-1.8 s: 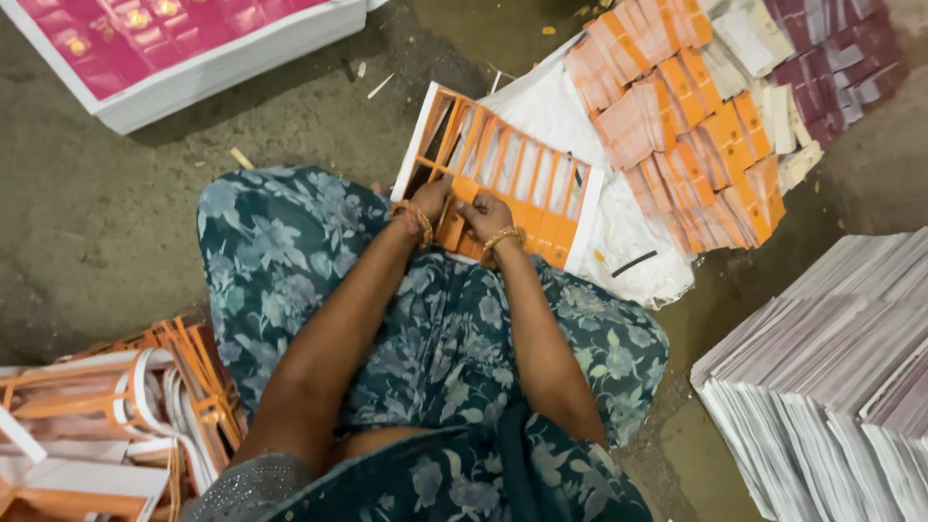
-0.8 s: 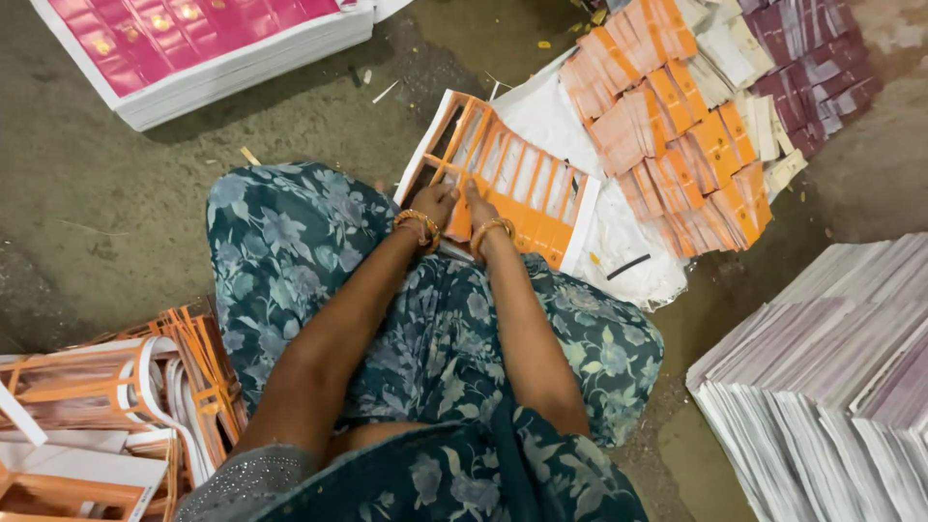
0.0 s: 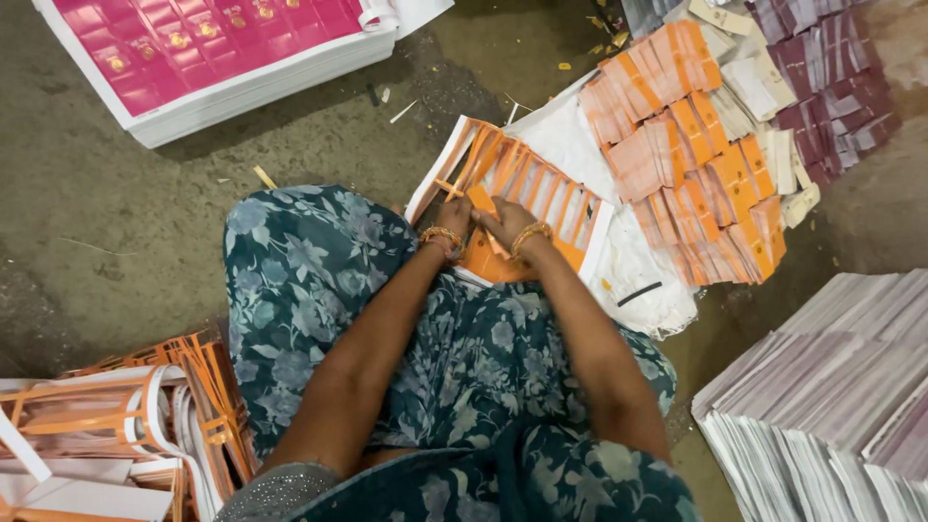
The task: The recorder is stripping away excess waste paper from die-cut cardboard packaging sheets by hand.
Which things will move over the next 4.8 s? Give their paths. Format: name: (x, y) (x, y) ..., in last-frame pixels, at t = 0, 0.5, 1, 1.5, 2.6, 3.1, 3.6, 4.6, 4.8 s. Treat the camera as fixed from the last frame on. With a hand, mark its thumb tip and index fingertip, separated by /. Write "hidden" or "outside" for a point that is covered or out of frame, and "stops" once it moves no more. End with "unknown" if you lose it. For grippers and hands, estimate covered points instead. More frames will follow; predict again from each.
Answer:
orange die-cut sheet stack with white border: (510, 206) (504, 207) (516, 212) (517, 224) (517, 226) (513, 220) (508, 225) (502, 208) (500, 209)
bundle of orange cards: (490, 220) (499, 230) (555, 258) (527, 263) (563, 267) (723, 229) (728, 224) (712, 213) (712, 213)
left hand: (468, 196)/(473, 214) (463, 191)/(466, 207) (497, 238)/(472, 211) (502, 249)/(512, 213) (531, 235)/(521, 201) (492, 259)/(473, 226) (495, 262)/(473, 219) (499, 233)/(481, 221) (499, 218)/(493, 227)
right hand: (477, 208)/(487, 202) (496, 244)/(508, 233) (561, 228)/(536, 242) (506, 253)/(515, 237) (565, 261)/(563, 250) (714, 244)/(717, 249) (732, 238)/(739, 249) (512, 218)/(531, 204) (517, 219)/(531, 205)

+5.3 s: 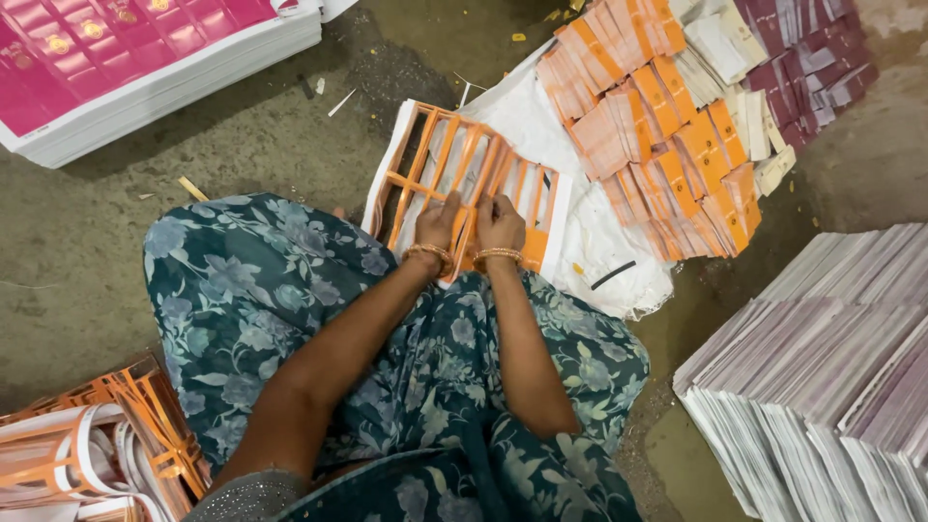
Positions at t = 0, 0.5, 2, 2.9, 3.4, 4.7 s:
orange die-cut sheet stack with white border: (465, 194) (468, 189) (481, 211) (476, 210) (478, 199) (482, 197)
bundle of orange cards: (464, 236) (464, 238) (714, 208) (703, 194) (686, 178) (686, 178)
left hand: (455, 194)/(455, 222) (455, 191)/(447, 196) (470, 228)/(455, 214) (474, 243)/(457, 236) (480, 241)/(474, 241) (488, 257)/(498, 239)
right hand: (485, 195)/(488, 204) (484, 209)/(502, 196) (739, 229)/(727, 231) (719, 211)/(710, 233) (528, 212)/(534, 207) (512, 209)/(524, 219)

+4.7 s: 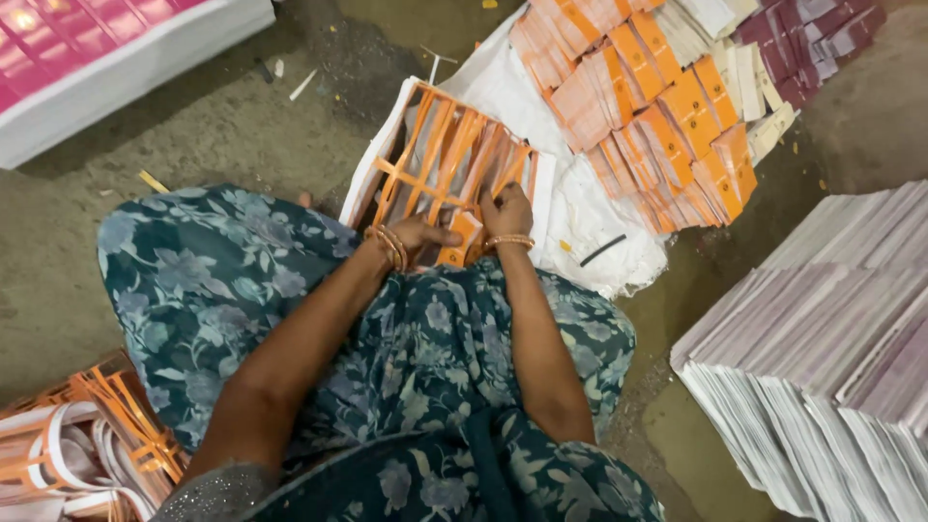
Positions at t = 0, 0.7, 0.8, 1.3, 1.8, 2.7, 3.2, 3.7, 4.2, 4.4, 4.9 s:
orange die-cut sheet stack with white border: (450, 180) (442, 190) (441, 190) (447, 184) (440, 192) (418, 188) (416, 198) (441, 197) stops
bundle of orange cards: (458, 239) (450, 236) (446, 240) (505, 227) (536, 212) (490, 222) (490, 225) (534, 221) (520, 230) (539, 200) (584, 118)
left hand: (458, 240)/(470, 221) (443, 202)/(460, 213) (442, 200)/(459, 213) (444, 217)/(440, 223) (470, 223)/(458, 212) (469, 219)/(473, 208) (465, 215)/(473, 198) (510, 230)/(509, 195) (497, 231)/(494, 199) (479, 229)/(465, 204) (460, 256)/(460, 232)
right hand: (485, 191)/(498, 201) (453, 231)/(464, 209) (449, 236)/(458, 219) (494, 225)/(499, 216) (523, 218)/(539, 202) (489, 229)/(502, 210) (510, 222)/(508, 211) (561, 234)/(566, 221) (561, 235)/(555, 227) (570, 212)/(568, 210) (621, 137)/(618, 137)

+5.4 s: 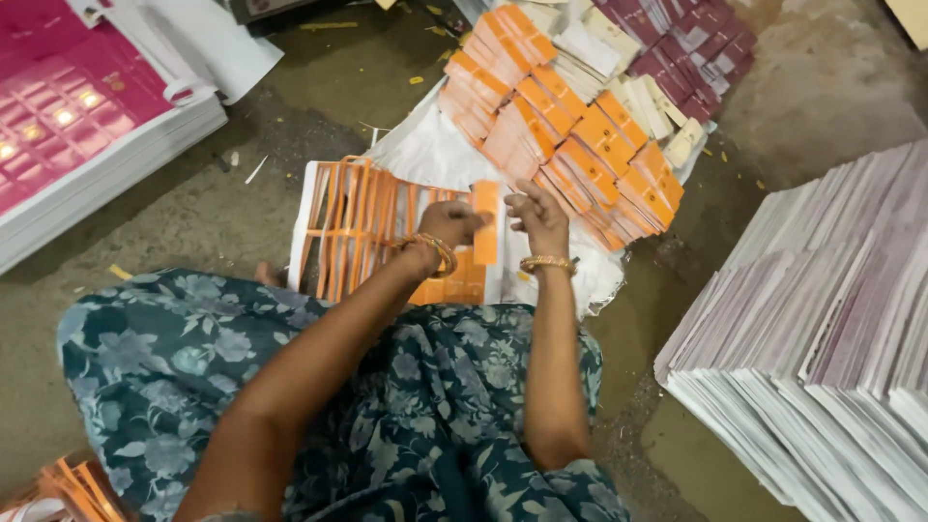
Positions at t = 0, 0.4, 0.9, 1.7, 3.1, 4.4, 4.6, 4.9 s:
orange die-cut sheet stack with white border: (394, 236) (394, 236) (394, 236) (394, 236) (379, 269) (367, 260) stops
bundle of orange cards: (486, 222) (513, 149) (529, 145) (511, 133) hidden hidden hidden hidden
left hand: (491, 220)/(479, 225) (513, 139)/(500, 156) (539, 134)/(504, 121) (488, 175)/(482, 193) (395, 265)/(399, 296) (383, 263)/(393, 280) stops
right hand: (513, 205)/(512, 195) (488, 242)/(485, 236) (480, 236)/(478, 228) (459, 249)/(456, 243) (430, 267)/(446, 271) (426, 265)/(436, 252) (424, 270)/(438, 264) (396, 301)/(401, 285)

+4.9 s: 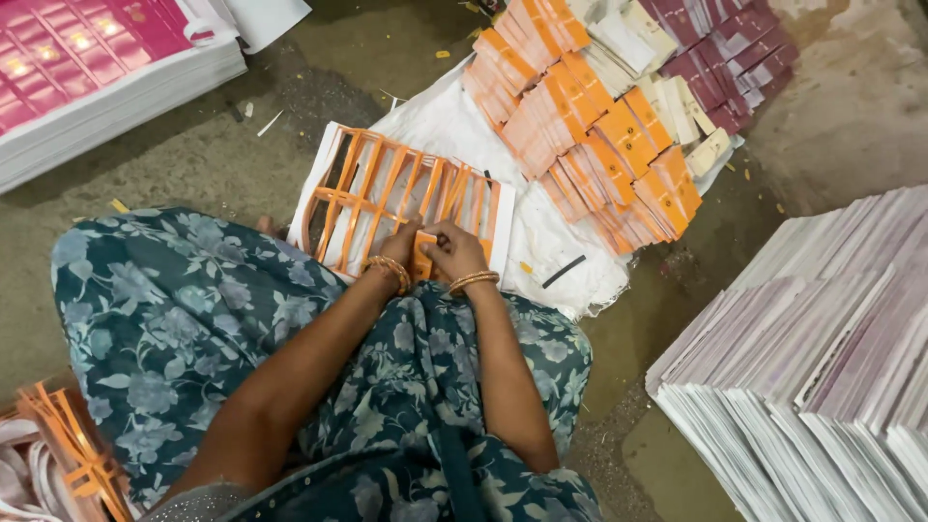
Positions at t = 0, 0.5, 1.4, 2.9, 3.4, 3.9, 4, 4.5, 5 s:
bundle of orange cards: (423, 255) (503, 210) (475, 184) (486, 90) (541, 51) (510, 48) stops
bundle of orange cards: hidden hidden hidden hidden hidden hidden hidden (424, 254) (446, 254)
left hand: (411, 213)/(425, 228) (418, 217)/(426, 238) (462, 183)/(460, 200) (470, 99)/(466, 113) (531, 49)/(506, 62) (467, 160)/(444, 175) (433, 222)/(417, 231) (443, 250)/(411, 236) (431, 214)/(429, 241)
right hand: (423, 246)/(429, 231) (532, 212)/(533, 207) (502, 211)/(498, 209) (493, 210)/(493, 201) (496, 199)/(491, 193) (482, 217)/(484, 216) (479, 212)/(491, 216) (476, 226)/(499, 240) (480, 205)/(494, 224)

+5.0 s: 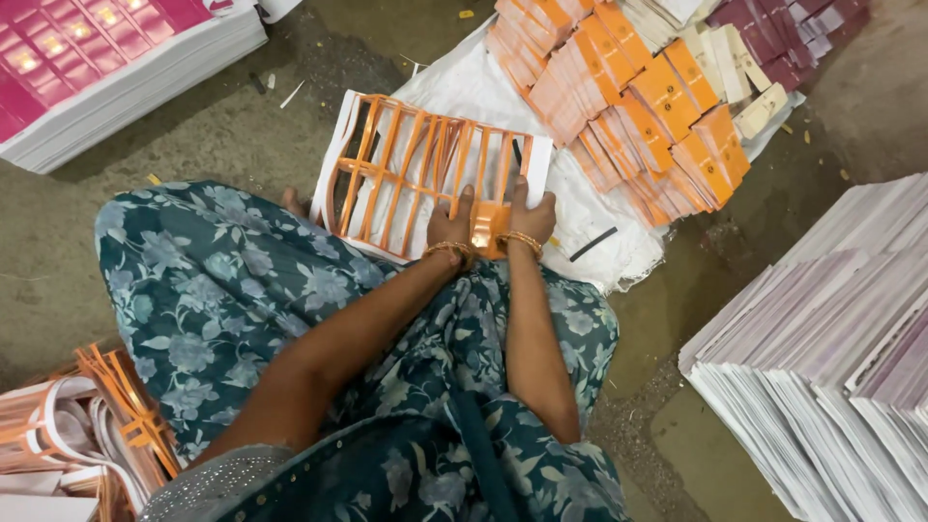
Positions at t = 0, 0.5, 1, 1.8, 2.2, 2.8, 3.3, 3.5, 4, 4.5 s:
bundle of orange cards: (483, 229) (475, 233) (470, 240) (481, 226) (542, 202) (537, 197) (563, 16) (580, 22) (577, 3) hidden
left hand: (469, 189)/(467, 215) (463, 190)/(464, 230) (463, 198)/(479, 229) (464, 190)/(478, 212) (489, 235)/(466, 203) (529, 169)/(522, 175) outside/(539, 11) outside/(553, 19) (535, 119)/(525, 135) (513, 233)/(491, 220)
right hand: (519, 179)/(533, 198) (511, 174)/(526, 194) (508, 176)/(528, 186) (497, 222)/(497, 213) (585, 188)/(576, 189) (566, 187)/(557, 178) (586, 186)/(572, 180) (586, 183)/(570, 178) (544, 200)/(549, 211) (531, 205)/(537, 222)

